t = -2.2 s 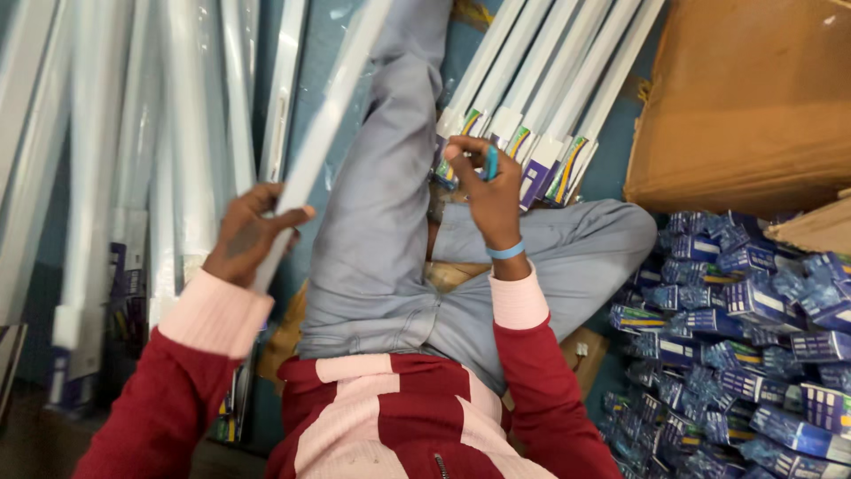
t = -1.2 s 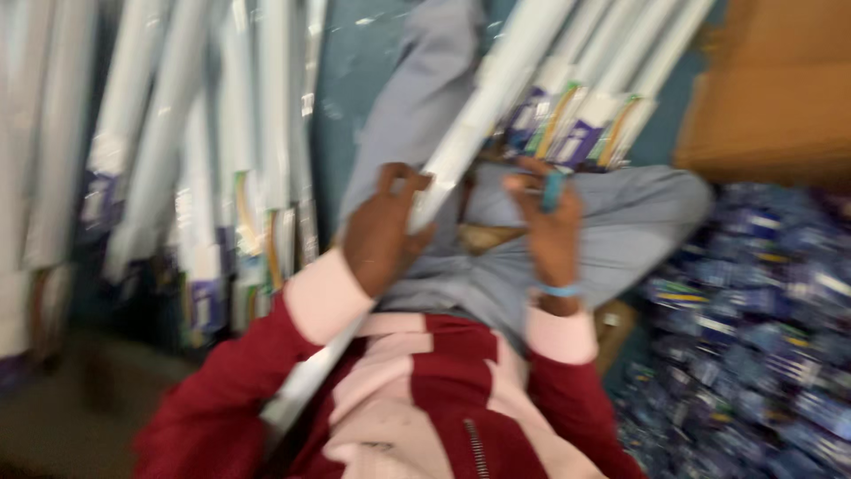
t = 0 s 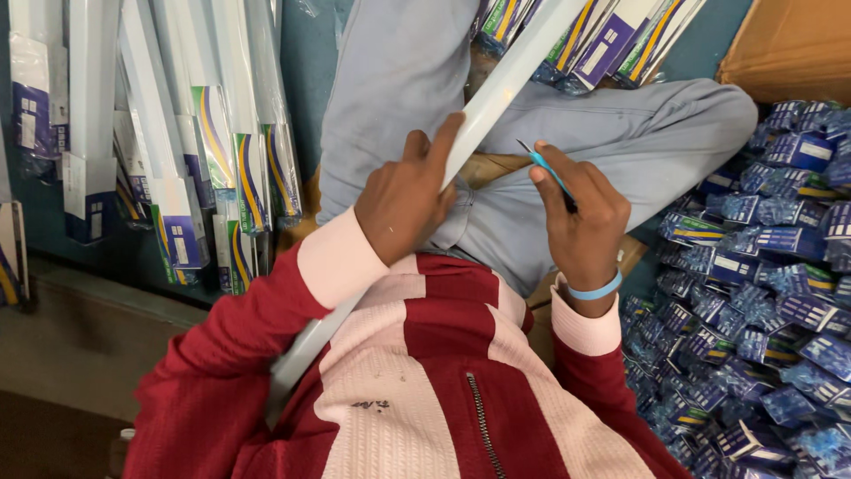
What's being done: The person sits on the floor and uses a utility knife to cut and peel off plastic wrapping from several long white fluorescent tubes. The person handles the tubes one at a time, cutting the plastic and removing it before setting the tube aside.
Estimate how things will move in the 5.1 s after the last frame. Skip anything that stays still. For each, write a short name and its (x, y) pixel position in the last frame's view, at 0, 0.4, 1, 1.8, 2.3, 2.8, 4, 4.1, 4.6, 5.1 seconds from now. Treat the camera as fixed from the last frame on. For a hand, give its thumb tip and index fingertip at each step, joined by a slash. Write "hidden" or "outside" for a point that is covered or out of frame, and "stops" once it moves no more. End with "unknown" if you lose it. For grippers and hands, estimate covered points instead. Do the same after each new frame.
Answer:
blue utility knife: (548, 172) (528, 171) (518, 178) (539, 135) (535, 142) (569, 89) (568, 101) (569, 101) (541, 112) (536, 108)
long white wrapped tube light: (452, 153) (452, 170) stops
left hand: (448, 194)/(452, 119) (465, 173)/(470, 120) (464, 177)/(475, 118) (462, 184)/(471, 124) (461, 185)/(471, 127) (463, 186)/(472, 130) (461, 180)/(471, 133) stops
right hand: (534, 168)/(545, 142) (521, 171)/(526, 147) (523, 185)/(526, 160) (540, 146)/(544, 125) (535, 144)/(510, 138) (569, 91)/(543, 100) (564, 104)/(557, 112) (563, 103)/(556, 111) (550, 116)/(549, 105) (549, 115)/(544, 98)

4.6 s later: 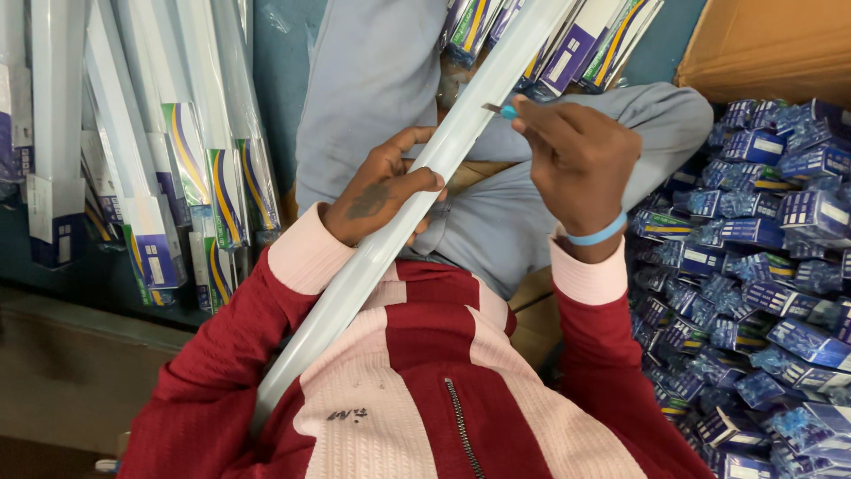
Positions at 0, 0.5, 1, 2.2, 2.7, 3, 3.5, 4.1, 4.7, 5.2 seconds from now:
blue utility knife: (511, 113) (506, 109) (514, 130) (499, 125) (532, 116) (508, 120) (502, 121) (623, 131) (552, 141) (557, 69)
long white wrapped tube light: (428, 173) (428, 172) (431, 169) (435, 170) (432, 168) (435, 169) (433, 169) (438, 166) (459, 149) (443, 156)
left hand: (437, 181)/(449, 136) (437, 181)/(449, 138) (437, 181)/(447, 137) (440, 186)/(448, 140) (437, 184)/(445, 137) (437, 185)/(446, 139) (436, 186)/(445, 137) (439, 184)/(451, 133) (473, 171)/(461, 89) (453, 178)/(458, 147)
right hand: (520, 116)/(518, 105) (519, 116)/(513, 100) (523, 134)/(521, 121) (496, 122)/(500, 106) (519, 119)/(534, 99) (510, 129)/(516, 115) (478, 117)/(494, 115) (596, 125)/(632, 95) (527, 137)/(529, 97) (546, 61)/(528, 42)

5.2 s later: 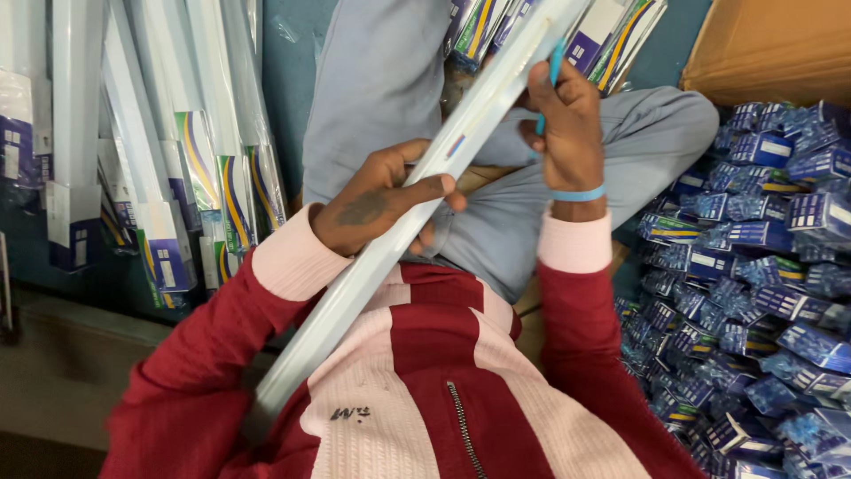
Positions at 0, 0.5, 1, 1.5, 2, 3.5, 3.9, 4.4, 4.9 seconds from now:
blue utility knife: (552, 77) (512, 188) (498, 187) (496, 227) (487, 132) (511, 113) (512, 113) (510, 124) (492, 122)
long white wrapped tube light: (443, 162) (427, 156) (426, 157) (426, 157) (458, 91) (446, 103) (446, 111) (462, 104) (462, 99)
left hand: (452, 183)/(457, 154) (422, 167)/(445, 125) (425, 169)/(445, 123) (421, 175)/(438, 126) (449, 130)/(437, 107) (460, 129)/(437, 107) (436, 87)/(428, 97) (441, 115)/(439, 109) (464, 107)/(437, 111)
right hand: (541, 69)/(524, 52) (502, 164)/(488, 143) (489, 154)/(474, 139) (487, 187)/(461, 192) (467, 104)/(479, 86) (468, 105)/(470, 94) (470, 100)/(472, 94) (466, 106)/(471, 97) (465, 103)/(470, 116)

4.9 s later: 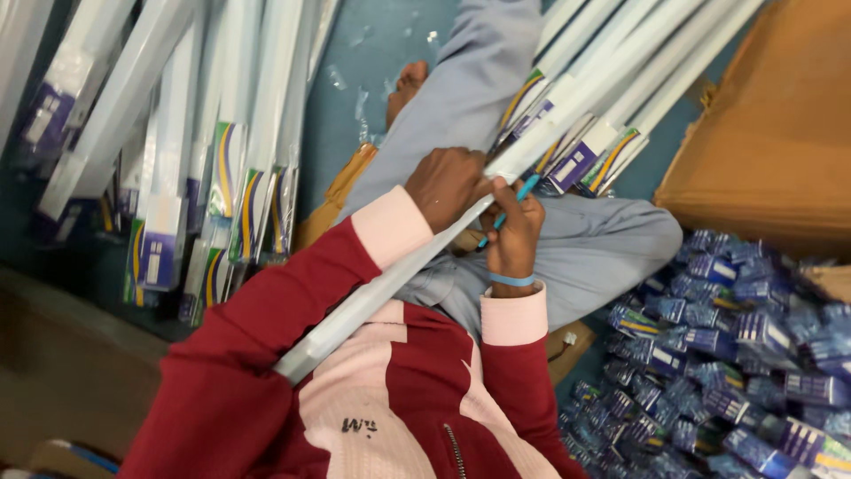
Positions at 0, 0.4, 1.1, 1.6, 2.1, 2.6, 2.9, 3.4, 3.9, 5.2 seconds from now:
blue utility knife: (519, 197) (513, 203) (527, 203) (649, 110) (561, 239) (590, 126) (645, 138) (661, 132) (588, 117) (494, 261)
long white wrapped tube light: (503, 173) (493, 169) (513, 183) (578, 175) (682, 137) (674, 91) (705, 101) (699, 99) (667, 126) (667, 126)
long white wrapped tube light: (270, 106) (270, 106) (270, 106) (270, 106) (270, 106) (270, 106) (270, 106) (342, 50) (374, 149) (474, 201)
left hand: (499, 179)/(473, 177) (500, 190)/(486, 173) (492, 181)/(485, 165) (504, 241)/(507, 142) (584, 189)/(603, 116) (347, 92)/(331, 52) (325, 132)/(319, 99) (334, 117)/(289, 66) (346, 235)/(345, 190) (434, 184)/(461, 152)
right hand: (499, 176)/(499, 187) (517, 175)/(506, 181) (499, 176)/(494, 181) (624, 86)/(623, 85) (535, 241)/(557, 198) (571, 138)/(634, 113) (614, 145)/(669, 128) (639, 121)/(673, 110) (575, 101)/(562, 83) (492, 243)/(478, 228)

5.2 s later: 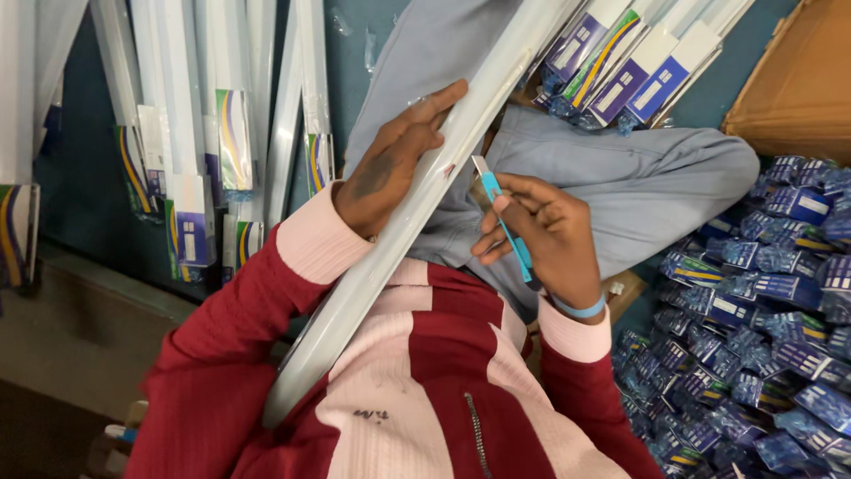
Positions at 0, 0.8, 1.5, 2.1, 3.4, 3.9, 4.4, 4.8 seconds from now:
blue utility knife: (507, 222) (534, 182) (507, 125) (522, 114) (515, 118) (516, 126) (484, 167) (472, 155)
long white wrapped tube light: (439, 166) (451, 145) (427, 138) (433, 144) (438, 141) (464, 146) (460, 121) (438, 87)
left hand: (433, 138)/(465, 95) (456, 154)/(453, 119) (426, 144)/(419, 132) (427, 162)/(421, 147) (435, 166)/(427, 158) (409, 164)/(397, 160) (418, 147)/(420, 139) (394, 153)/(402, 116)
right hand: (503, 202)/(488, 185) (539, 146)/(524, 141) (449, 119)/(490, 111) (473, 95)/(509, 89) (475, 103)/(497, 100) (461, 117)/(499, 104) (483, 96)/(476, 81) (490, 76)/(481, 29)

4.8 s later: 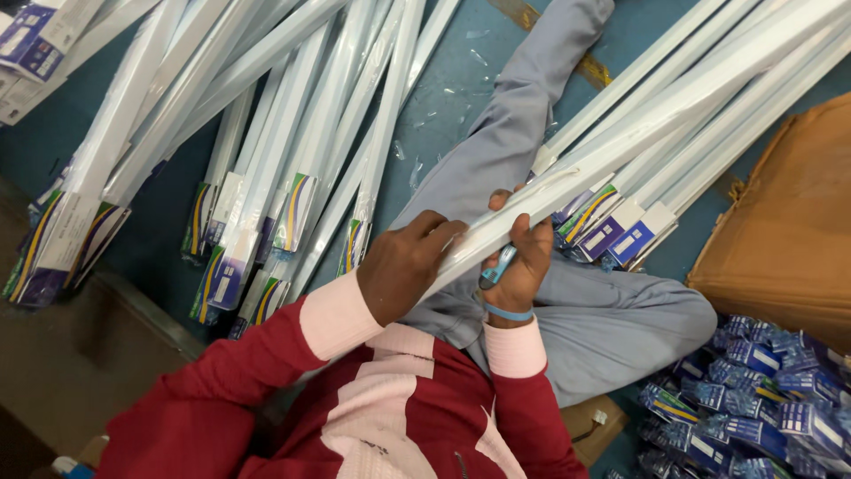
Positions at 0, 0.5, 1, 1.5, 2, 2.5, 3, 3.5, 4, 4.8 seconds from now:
blue utility knife: (501, 263) (512, 245) (499, 249) (500, 246) (504, 255) (511, 273) (539, 309) (540, 288) (517, 292) (525, 307)
long white wrapped tube light: (525, 206) (518, 201) (511, 208) (510, 207) (497, 218) (469, 253) (490, 270) (485, 275) (478, 285) (485, 281)
left hand: (448, 249)/(461, 226) (441, 235)/(463, 212) (463, 228)/(454, 215) (459, 234)/(451, 216) (453, 231)/(448, 224) (470, 273)/(449, 236) (463, 312)/(464, 241) (467, 317)/(475, 265) (468, 313)/(468, 285) (467, 313)/(475, 283)
right hand: (524, 215)/(520, 188) (536, 207)/(537, 154) (522, 220)/(531, 175) (523, 214)/(529, 174) (473, 214)/(489, 213) (504, 257)/(509, 246) (546, 282)/(531, 266) (513, 265)/(531, 257) (516, 296)/(518, 285) (519, 304)/(526, 292)

